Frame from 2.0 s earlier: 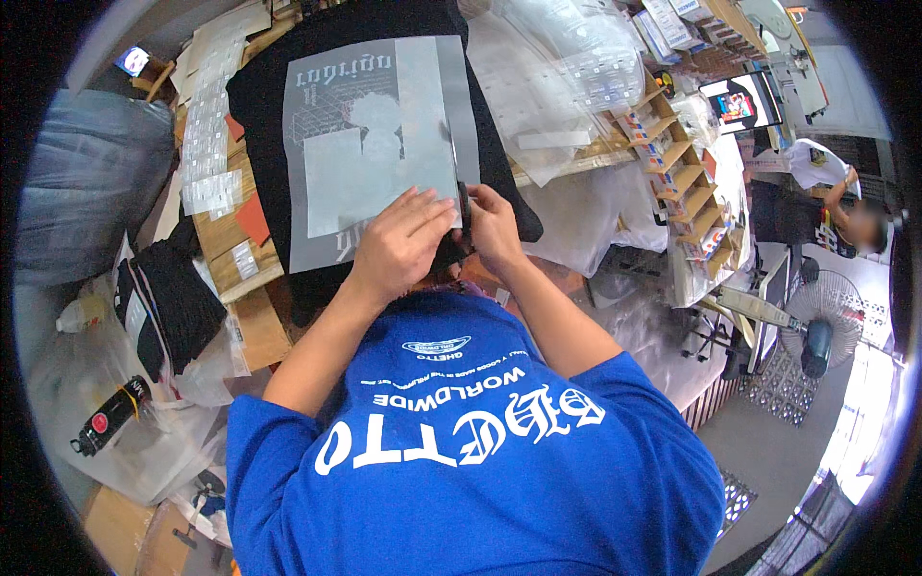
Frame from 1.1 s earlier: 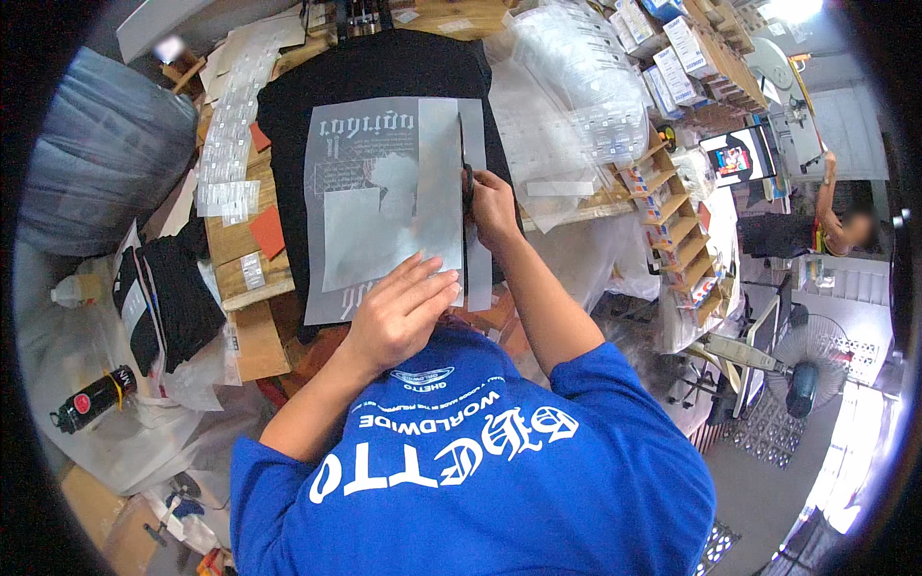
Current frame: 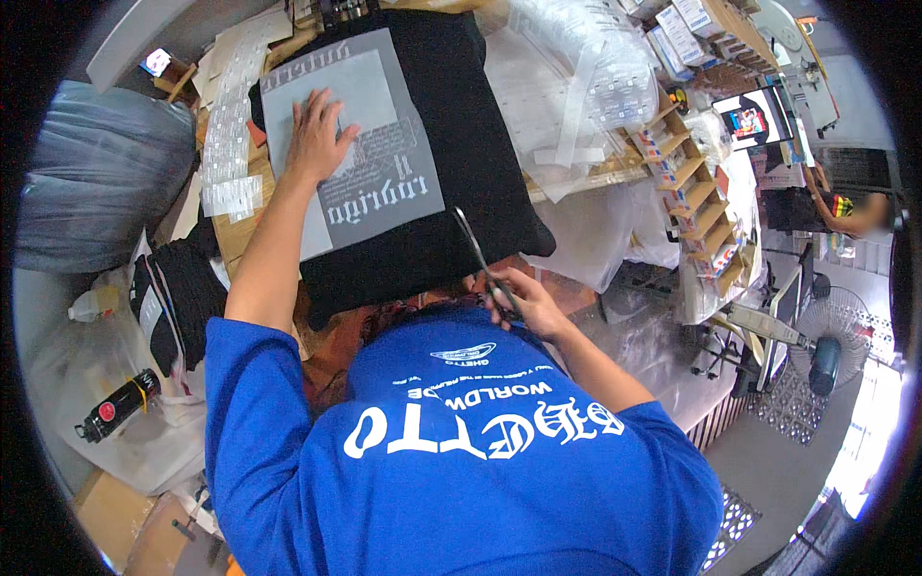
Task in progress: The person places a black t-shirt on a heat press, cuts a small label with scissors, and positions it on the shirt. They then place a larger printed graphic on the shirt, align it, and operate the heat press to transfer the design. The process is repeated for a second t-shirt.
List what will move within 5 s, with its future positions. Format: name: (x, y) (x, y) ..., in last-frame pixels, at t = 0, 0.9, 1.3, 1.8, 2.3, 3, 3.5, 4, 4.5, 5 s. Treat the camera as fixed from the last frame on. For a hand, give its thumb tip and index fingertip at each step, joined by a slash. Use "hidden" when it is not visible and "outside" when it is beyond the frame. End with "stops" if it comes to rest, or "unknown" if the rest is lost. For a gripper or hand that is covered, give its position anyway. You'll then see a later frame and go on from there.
printed transfer film sheet: (353, 144) (349, 148) (348, 150) (352, 161) (348, 170) (359, 179) (359, 188) (365, 210) (365, 219) (368, 224)
black scissors: (487, 268) (465, 267) (466, 265) (458, 234) (457, 229) (463, 212) (454, 224) (452, 226) (453, 228) (448, 209)
left hand: (354, 126)/(339, 101) (433, 211)/(436, 197) (434, 211)/(437, 200) (434, 229)/(439, 216) (434, 233)/(439, 220) (401, 279)/(407, 269) (410, 279)/(414, 266) (415, 294)/(422, 283) (423, 304)/(430, 291) (427, 319)/(430, 309)
right hand: (492, 292)/(484, 278) (457, 268)/(457, 258) (460, 266)/(459, 261) (449, 230)/(446, 229) (450, 224)/(446, 222) (466, 221)/(463, 221) (455, 231)/(450, 229) (451, 224)/(445, 225) (448, 220)/(441, 213) (448, 202)/(440, 198)

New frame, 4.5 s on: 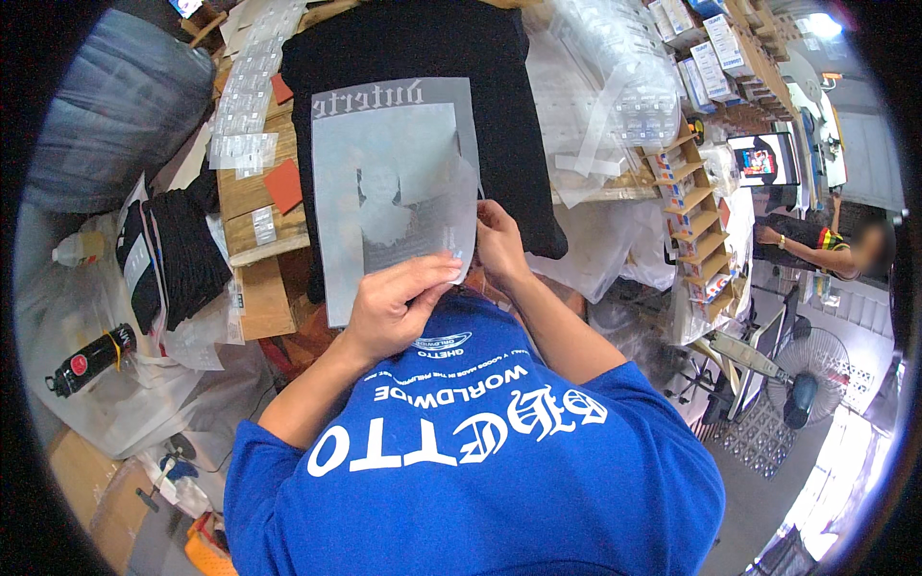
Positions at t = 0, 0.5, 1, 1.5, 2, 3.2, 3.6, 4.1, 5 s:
printed transfer film sheet: (392, 192) (394, 198) (395, 201) (429, 118) (430, 144) (425, 113) (419, 113) stops
black scissors: (477, 216) (477, 195) (466, 140) (631, 147) (689, 173) (692, 193) stops
black t-shirt: (418, 156) (418, 156) (418, 156) (418, 156) (418, 156) (418, 156) (420, 166) (414, 125) (414, 125)
left hand: (445, 287)/(455, 274) (447, 303)/(455, 292) (439, 310)/(449, 300) (282, 148)/(285, 132) (373, 247)/(358, 238) (381, 35)/(376, 25) (269, 69)/(265, 75) (284, 132)/(280, 124) (360, 209)/(351, 185)
right hand: (468, 207)/(461, 200) (472, 190)/(463, 185) (465, 152)/(457, 149) (629, 156)/(638, 149) (693, 194)/(694, 190) (410, 32)/(420, 16) (507, 23)/(514, 28) (544, 113)/(550, 103) (488, 194)/(496, 162)

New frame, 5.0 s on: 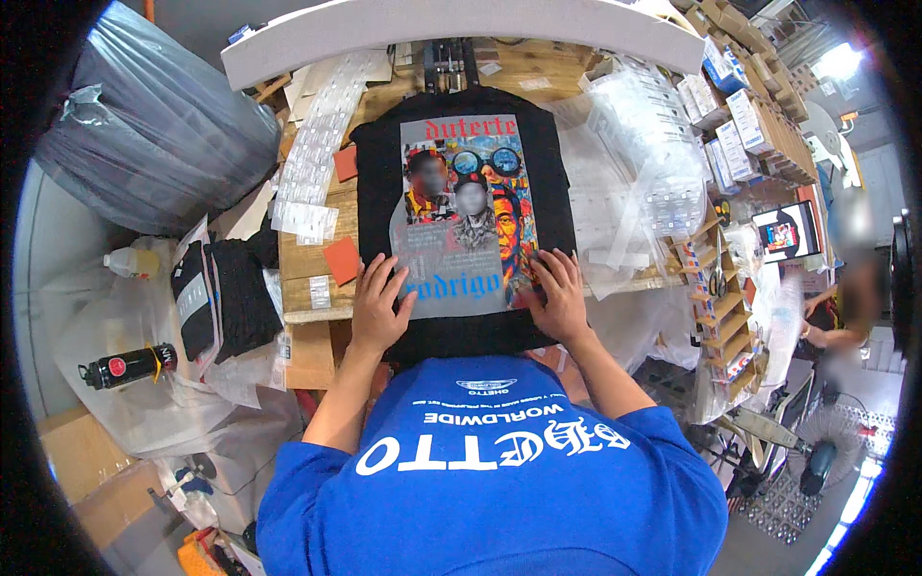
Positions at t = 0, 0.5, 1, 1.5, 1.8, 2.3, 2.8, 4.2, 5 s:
left hand: (411, 293)/(405, 272) (407, 292)/(402, 270) (407, 291)/(401, 269) (405, 290)/(401, 268) (405, 290)/(401, 267) (402, 275)/(399, 263) (346, 160)/(354, 165) (402, 293)/(399, 277) (366, 214)/(360, 206)
right hand: (525, 289)/(533, 260) (521, 290)/(530, 261) (520, 292)/(529, 261) (520, 291)/(528, 261) (520, 292)/(529, 262) (527, 275)/(537, 256) (578, 151)/(572, 172) (526, 286)/(534, 260) (567, 191)/(572, 189)

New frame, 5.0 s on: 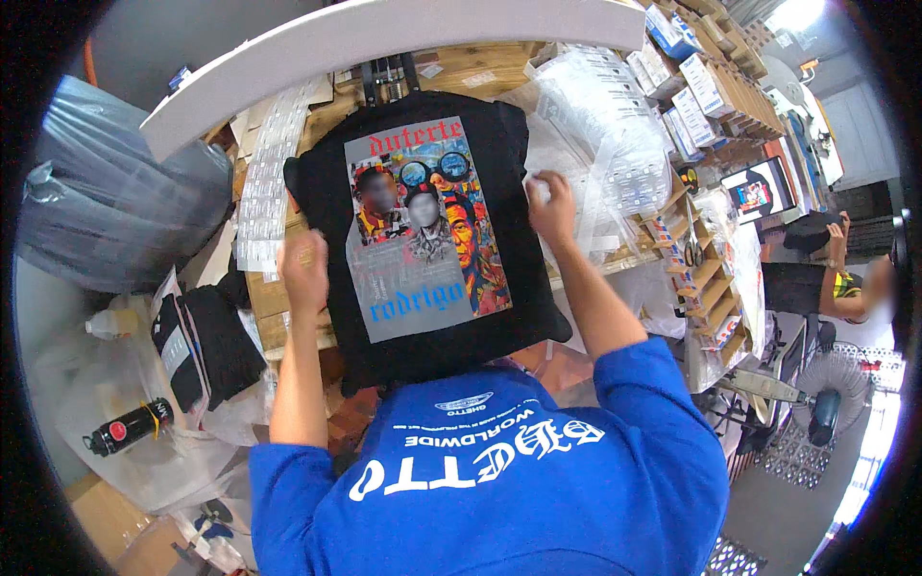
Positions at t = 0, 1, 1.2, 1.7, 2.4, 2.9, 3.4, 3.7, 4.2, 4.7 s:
printed transfer film sheet: (425, 226) (425, 226) (425, 226) (425, 226) (425, 226) (425, 226) (416, 196) (411, 180) (408, 161) (408, 161)
black t-shirt: (429, 235) (425, 234) (429, 233) (425, 238) (424, 233) (300, 145) stops
red and white heat press lid with handle: (382, 29) (382, 29) (382, 29) (382, 29) (382, 29) (382, 29) (382, 29) (382, 29) (382, 29) (387, 54)
left hand: (325, 243)/(318, 236) (284, 194)/(288, 196) (284, 196)/(290, 196) (301, 252)/(308, 246) (302, 291)/(288, 247) (364, 339)/(359, 324) (355, 320)/(366, 299) (350, 302)/(362, 281) (321, 280)/(323, 253) (348, 287)/(331, 276)
right hand: (524, 187)/(529, 184) (526, 132)/(530, 139) (524, 132)/(525, 137) (540, 206)/(529, 211) (567, 262)/(562, 250) (530, 310)/(531, 288) (521, 289)/(502, 269) (514, 272)/(495, 251) (561, 189)/(565, 168) unknown

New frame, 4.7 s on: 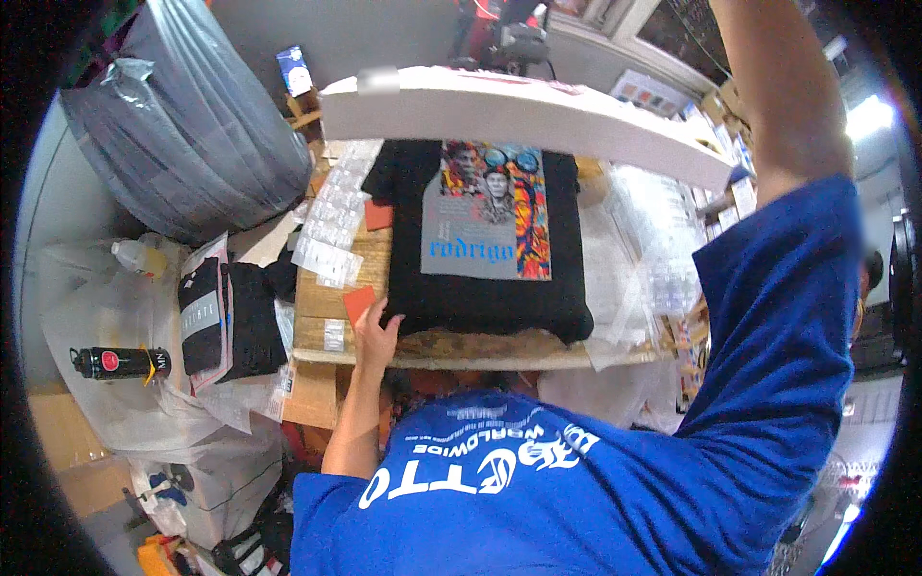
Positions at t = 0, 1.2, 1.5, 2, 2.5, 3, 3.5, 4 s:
red and white heat press lid with handle: (519, 108) (487, 209) (495, 189) (501, 196) (498, 194) (497, 199) (502, 196) (514, 192)
black water bottle with red sticker: (118, 361) (118, 361) (118, 361) (117, 363) (101, 349) (144, 301) stops
left hand: (398, 312)/(385, 296) (383, 307)/(376, 300) (269, 333)/(266, 323) (110, 354)/(102, 389) (97, 337)/(91, 348) (142, 288)/(133, 306) (145, 294)/(130, 315) (163, 349)/(153, 374)
right hand: outside (496, 294)/(510, 284) (492, 286)/(513, 270) (518, 282)/(526, 273) (523, 285)/(533, 278) (523, 286)/(537, 279) (531, 283)/(541, 276) (544, 279)/(558, 274)

